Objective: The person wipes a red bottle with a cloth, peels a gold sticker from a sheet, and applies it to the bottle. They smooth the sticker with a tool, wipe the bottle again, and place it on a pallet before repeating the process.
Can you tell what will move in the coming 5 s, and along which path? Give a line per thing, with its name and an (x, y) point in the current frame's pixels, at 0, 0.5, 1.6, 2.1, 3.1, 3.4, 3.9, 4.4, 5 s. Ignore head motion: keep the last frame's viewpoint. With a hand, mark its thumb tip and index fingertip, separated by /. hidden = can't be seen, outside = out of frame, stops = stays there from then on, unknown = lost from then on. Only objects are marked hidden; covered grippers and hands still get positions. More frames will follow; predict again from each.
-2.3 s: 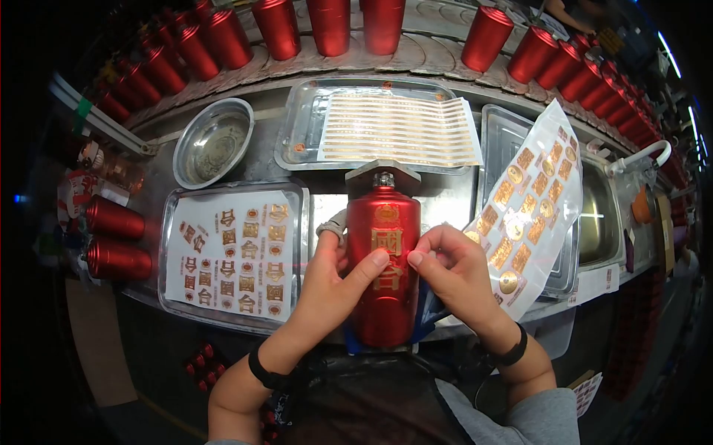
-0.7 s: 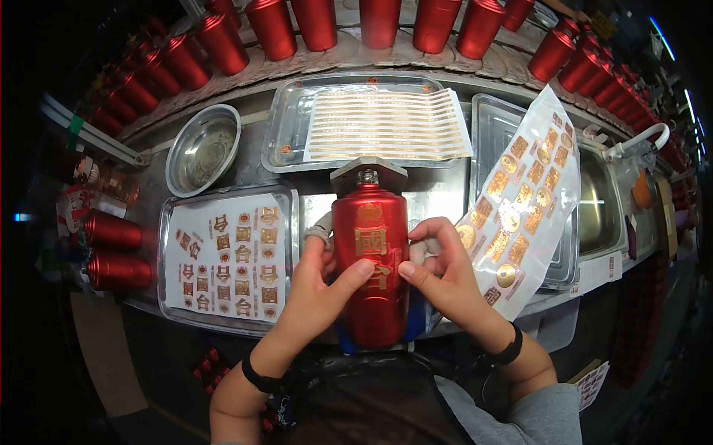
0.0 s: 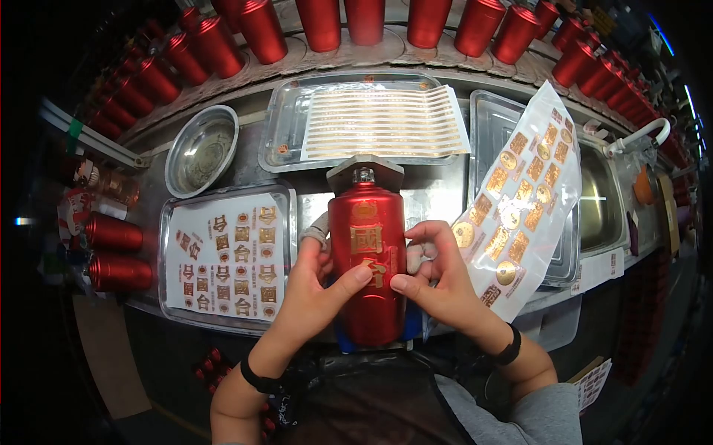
small blue squeegee: hidden hidden hidden hidden (451, 271) (442, 258) (423, 235) (389, 212) (355, 266)
left hand: (368, 269)/(342, 221) (365, 269)/(344, 229) (355, 226)/(342, 201) (354, 239)/(341, 212) (349, 246)/(330, 208) (360, 223)/(340, 190) (362, 291)/(336, 249) (358, 288)/(333, 246) (347, 285)/(332, 244)
right hand: (394, 282)/(407, 236) (398, 254)/(408, 232) (377, 226)/(407, 213) (367, 245)/(406, 216) (421, 208)/(427, 197) (374, 220)/(395, 192) (420, 228)/(426, 201) (379, 218)/(386, 189) (379, 285)/(347, 284)

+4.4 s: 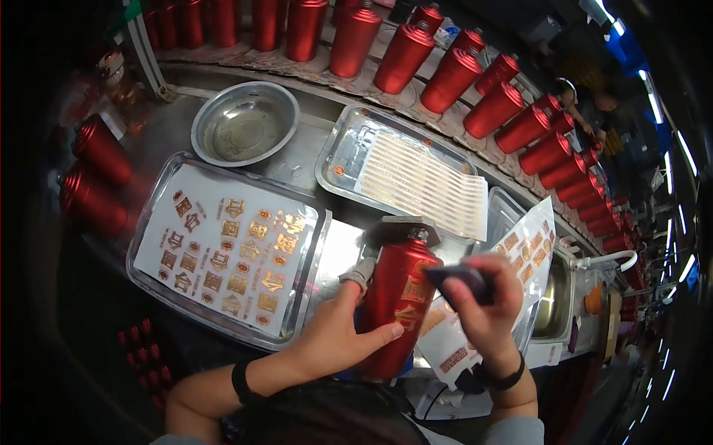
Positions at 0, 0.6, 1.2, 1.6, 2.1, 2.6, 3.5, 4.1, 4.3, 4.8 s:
small blue squeegee: (459, 280) (417, 312) (396, 365) (456, 293) (453, 318) (450, 327) (454, 330) hidden hidden hidden
left hand: (399, 328)/(374, 285) (389, 324)/(373, 282) (381, 310)/(378, 288) (401, 319)/(383, 288) (400, 322)/(380, 284) (395, 321)/(376, 277) (403, 351)/(418, 329) (382, 327)/(390, 300) (375, 339)/(385, 310) (407, 318)/(429, 299)
right hand: (448, 281)/(465, 264) (423, 330)/(416, 326) (411, 367)/(406, 362) (449, 292)/(462, 287) (442, 321)/(460, 314) (448, 327)/(458, 322) (454, 325)/(457, 311) (426, 349)/(435, 333) (426, 349)/(425, 339) (424, 353)/(424, 344)

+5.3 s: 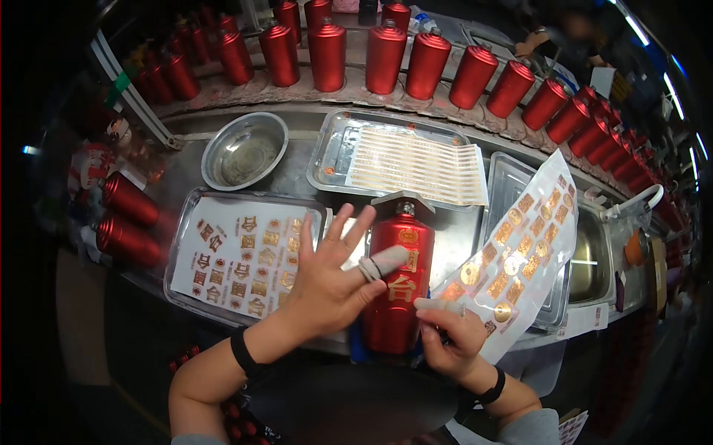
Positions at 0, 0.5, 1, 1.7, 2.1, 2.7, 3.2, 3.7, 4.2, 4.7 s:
red bottle with gold characters: (398, 279) (398, 279) (397, 283) (389, 286) (400, 281) (402, 282) (414, 283) (410, 285) (407, 281) (403, 281)
small blue squeegee: hidden hidden (455, 266) (405, 290) (420, 340) (430, 317) (458, 310) (438, 294) (440, 317) (545, 283)
left hand: (382, 285)/(395, 257) (388, 248)/(390, 230) (387, 344)/(406, 321) (352, 313)/(355, 274) (390, 297)/(369, 248) (389, 303)/(366, 253) (416, 305)/(426, 275) (386, 341)/(391, 308) (395, 312)/(367, 256) (390, 314)/(366, 260)
right hand: (425, 325)/(421, 314) (425, 325)/(422, 314) (457, 261)/(471, 232) (413, 311)/(406, 308) (425, 338)/(429, 327) (437, 333)/(440, 324) (456, 307)/(465, 290) (438, 307)/(446, 300) (444, 309)/(450, 292) (533, 251)/(531, 244)

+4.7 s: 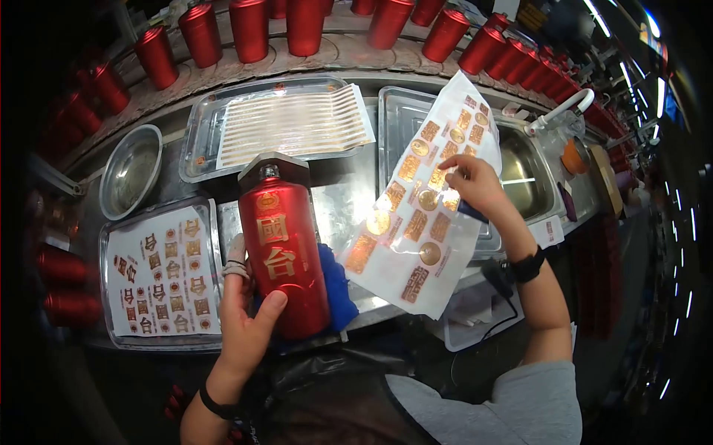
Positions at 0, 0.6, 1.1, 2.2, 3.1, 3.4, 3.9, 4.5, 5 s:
red bottle with gold characters: (283, 253) (281, 252) (281, 254) (268, 286) (268, 286) (268, 286) (271, 278) (265, 269) (258, 266)
small blue squeegee: (472, 210) (460, 145) (456, 132) hidden hidden hidden hidden hidden hidden
gold sticker strip with round medallion: hidden hidden hidden (410, 232) (294, 296) stops
left hand: (281, 294)/(246, 241) (282, 292)/(245, 241) (284, 292)/(246, 241) (316, 294)/(266, 192) (235, 305)/(223, 269) (239, 303)/(228, 267) (289, 321)/(237, 250) (271, 298)/(242, 240) (276, 299)/(242, 239)
right hand: (446, 179)/(443, 171) (441, 135)/(424, 124) (435, 127)/(430, 117) (466, 196)/(471, 183) (353, 284)/(355, 283) (352, 277)/(353, 277) (321, 304)/(339, 263) (303, 299)/(324, 259) (303, 290)/(323, 254)

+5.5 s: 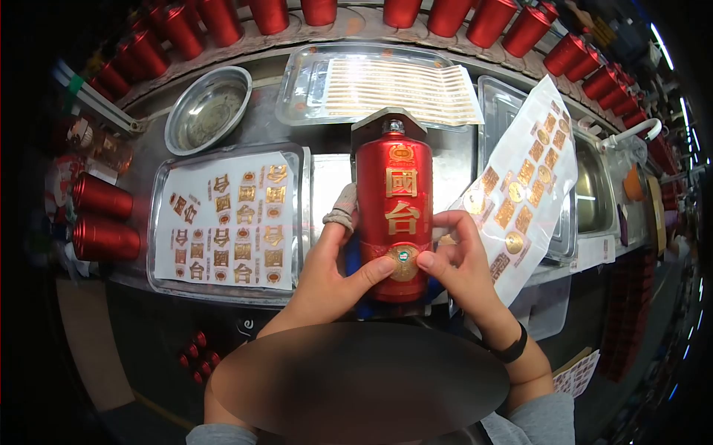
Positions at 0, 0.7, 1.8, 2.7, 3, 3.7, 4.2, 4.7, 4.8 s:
left hand: (394, 263)/(356, 189) (394, 264)/(355, 190) (396, 274)/(358, 194) (398, 246)/(365, 191) (387, 263)/(351, 198) (398, 266)/(359, 201) (386, 284)/(353, 212) (372, 271)/(350, 211) (375, 276)/(351, 211)
right hand: (417, 257)/(432, 223) (419, 257)/(432, 223) (410, 263)/(433, 225) (412, 245)/(431, 223) (431, 251)/(439, 226) (417, 261)/(432, 234) (419, 282)/(433, 249) (426, 274)/(433, 246) (423, 276)/(432, 247)

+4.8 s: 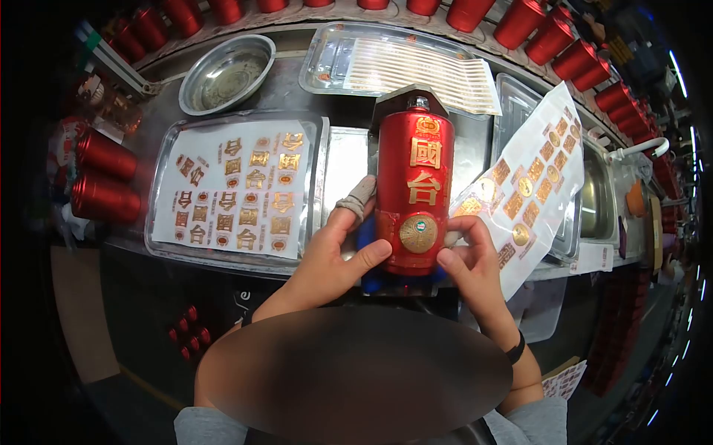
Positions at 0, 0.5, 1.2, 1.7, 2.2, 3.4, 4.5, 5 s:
small blue squeegee: hidden hidden hidden (488, 261) (451, 209) (412, 273) (467, 282) (486, 265)
left hand: (390, 247)/(369, 181) (403, 258)/(370, 183) (414, 257)/(378, 189) (413, 259)/(376, 187) (409, 262)/(370, 182) (374, 247)/(367, 193) (415, 258)/(428, 214) (400, 292)/(414, 252)
right hand: (435, 252)/(446, 226) (431, 257)/(446, 227) (425, 233)/(451, 209) (506, 185)/(484, 197) (448, 205)/(455, 185) (415, 305)/(397, 292) (460, 275)/(478, 263) (472, 261)/(490, 250)

